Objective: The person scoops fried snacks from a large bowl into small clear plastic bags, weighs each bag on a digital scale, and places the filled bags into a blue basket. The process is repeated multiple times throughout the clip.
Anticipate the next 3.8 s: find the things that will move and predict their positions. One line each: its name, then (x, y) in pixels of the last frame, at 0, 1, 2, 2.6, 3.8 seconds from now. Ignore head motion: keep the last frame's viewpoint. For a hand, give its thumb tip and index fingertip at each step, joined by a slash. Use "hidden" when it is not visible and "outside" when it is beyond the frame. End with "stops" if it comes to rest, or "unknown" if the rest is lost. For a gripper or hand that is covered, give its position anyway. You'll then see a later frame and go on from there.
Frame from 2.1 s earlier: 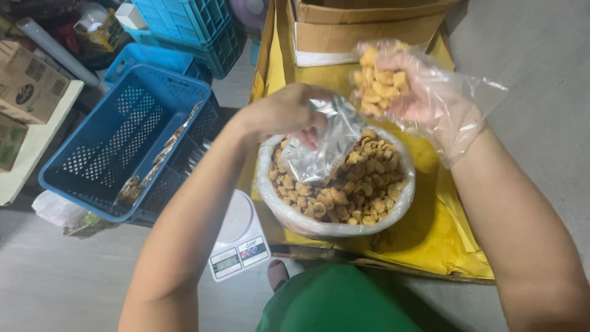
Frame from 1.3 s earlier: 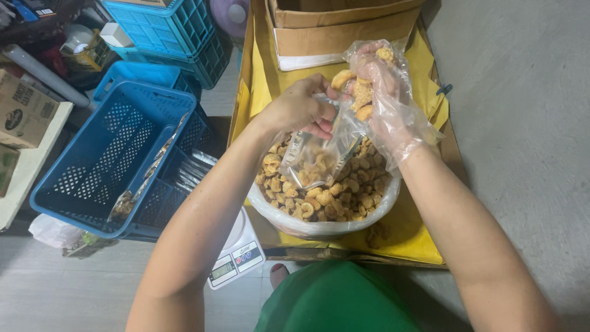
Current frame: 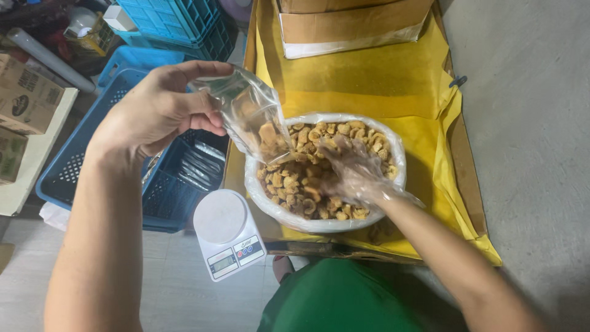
clear silver-backed pouch: (251, 114) (257, 115) (268, 128) (304, 145) (311, 125)
handful of fried snacks: hidden hidden (312, 179) (364, 118) hidden
left hand: (217, 105)/(229, 73) (234, 115)/(239, 80) (242, 135)/(251, 93) (285, 144)/(298, 103) (297, 115)/(310, 83)
right hand: (316, 190)/(324, 144) (311, 100)/(320, 81) (311, 176)/(319, 181) (369, 124)/(345, 105) (352, 196)/(346, 145)

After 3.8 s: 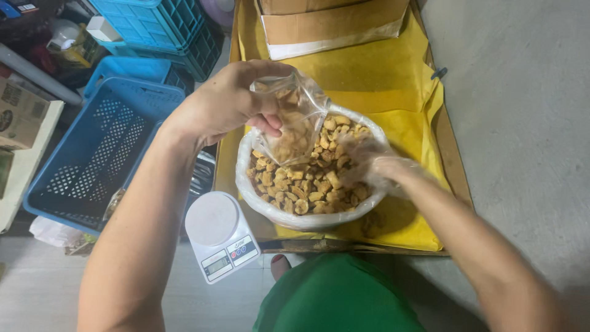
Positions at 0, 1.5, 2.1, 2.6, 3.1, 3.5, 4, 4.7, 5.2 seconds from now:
clear silver-backed pouch: (291, 118) (318, 129) (309, 121) (264, 111) (273, 115) (308, 117) (291, 122) (275, 116) (297, 120)
few fried snack pieces: hidden hidden hidden hidden hidden hidden hidden (310, 165) (346, 72)
left hand: (275, 109)/(289, 77) (307, 106)/(311, 91) (285, 105)/(306, 80) (241, 98)/(252, 67) (253, 101)/(261, 69) (291, 102)/(302, 72) (281, 97)/(294, 79) (256, 97)/(267, 65) (274, 104)/(292, 74)
right hand: (339, 188)/(332, 140) (299, 88)/(287, 71) (323, 42)/(319, 47) (317, 166)/(315, 144) (328, 169)/(314, 158) (324, 77)/(323, 71) (352, 113)/(351, 100) (314, 168)/(304, 162) (354, 85)/(349, 77)

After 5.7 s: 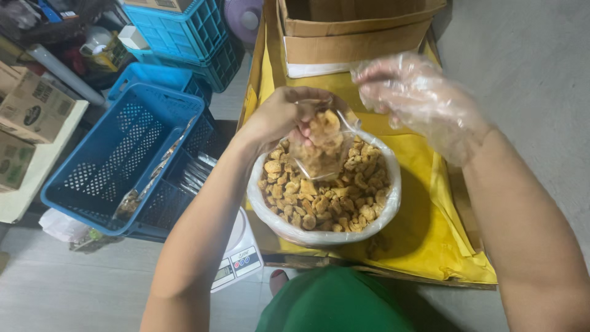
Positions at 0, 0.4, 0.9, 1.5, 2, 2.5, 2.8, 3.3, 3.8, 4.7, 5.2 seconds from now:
clear silver-backed pouch: (323, 140) (265, 133) (188, 217) (182, 224) (179, 225) (190, 217) (192, 213) (300, 235) (318, 257) (309, 259) (311, 258)
left hand: (308, 117)/(326, 95) (231, 114)/(242, 89) (165, 212)/(165, 193) (166, 220)/(162, 201) (164, 224)/(161, 202) (190, 232)/(171, 207) (184, 201)/(180, 196) (287, 185)/(285, 180) (315, 217)/(323, 206) (290, 221)/(285, 213) (293, 232)/(303, 204)
right hand: (367, 93)/(361, 81) (336, 170)/(326, 155) (217, 200)/(203, 179) (215, 208)/(184, 187) (223, 207)/(197, 186) (228, 207)/(206, 187) (218, 197)/(205, 174) (311, 171)/(296, 160) (326, 198)/(314, 184) (304, 206)/(302, 188) (321, 201)/(316, 188)

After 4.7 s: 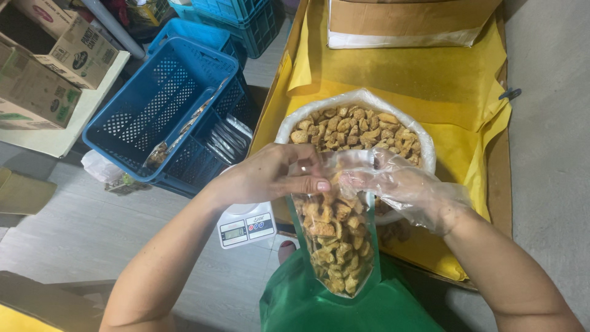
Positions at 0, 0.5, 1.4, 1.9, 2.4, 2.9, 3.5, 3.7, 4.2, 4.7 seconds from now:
clear silver-backed pouch: (337, 231) (339, 230) (341, 236) (344, 228) (345, 228) (349, 230) (348, 232) (343, 236) (338, 242) (339, 234)
left hand: (323, 189)/(316, 181) (326, 201)/(338, 174) (339, 192)/(329, 185) (327, 168)/(322, 175) (327, 180)/(313, 176) (330, 197)/(326, 189) (327, 182)/(331, 169) (340, 177)/(338, 172) (352, 187)/(351, 177) (287, 203)/(284, 197)
right hand: (341, 175)/(336, 157) (358, 173)/(351, 159) (342, 181)/(343, 175) (348, 174)/(343, 167) (355, 178)/(358, 166) (352, 185)/(348, 161) (371, 177)/(363, 171) (358, 179)/(349, 176) (360, 181)/(352, 181) (361, 174)/(353, 178)

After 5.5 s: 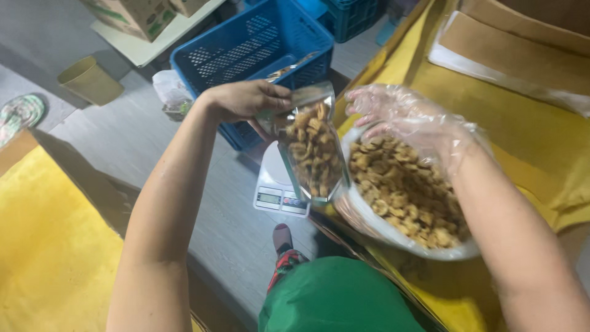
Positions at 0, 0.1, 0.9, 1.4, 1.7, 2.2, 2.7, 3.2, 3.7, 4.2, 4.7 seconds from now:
clear silver-backed pouch: (310, 143) (285, 118) (239, 89) (247, 92) (241, 77) stops
clear silver-backed pouch: hidden hidden hidden hidden hidden (287, 140) (293, 88) (423, 122) (433, 124) (419, 104) (488, 108)
left hand: (288, 102)/(299, 109) (263, 85)/(278, 88) (242, 88)/(247, 83) (251, 98)/(250, 85) (269, 122)/(271, 132) (287, 140)/(283, 146) (306, 112)/(307, 114) (438, 173)/(426, 168) (448, 175)/(465, 167) (410, 154)/(451, 116) (429, 128)/(426, 83)
right hand: (370, 100)/(351, 98) (345, 83)/(331, 81) (294, 110)/(296, 112) (280, 105)/(282, 97) (284, 99)/(286, 99) (294, 122)/(298, 119) (318, 112)/(323, 105) (454, 173)/(434, 176) (458, 171)/(447, 173) (454, 138)/(443, 142) (489, 138)/(483, 122)

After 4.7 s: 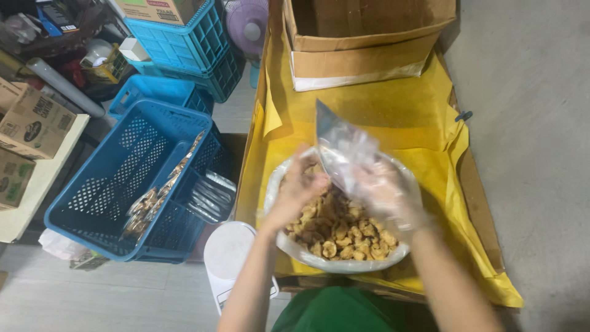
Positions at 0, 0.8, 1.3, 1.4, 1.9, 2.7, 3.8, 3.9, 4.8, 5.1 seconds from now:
clear silver-backed pouch: (343, 149) (372, 164) (370, 173) (368, 172) (367, 176) (381, 170) (384, 174) (382, 175) (358, 157) (354, 148)
left hand: (317, 178)/(295, 145) (297, 163)/(302, 156) (319, 174)/(305, 144) (318, 173)/(300, 144) (324, 174)/(317, 153) (310, 174)/(317, 166) (310, 177)/(313, 169) (311, 179)/(313, 171) (335, 159)/(336, 154) (320, 153)/(343, 138)
right hand: (356, 171)/(347, 158) (432, 167)/(421, 163) (402, 177)/(400, 174) (398, 176)/(397, 172) (406, 170)/(395, 167) (436, 179)/(419, 165) (437, 170)/(426, 171) (432, 171)/(422, 174) (364, 153)/(351, 143) (364, 136)/(353, 121)

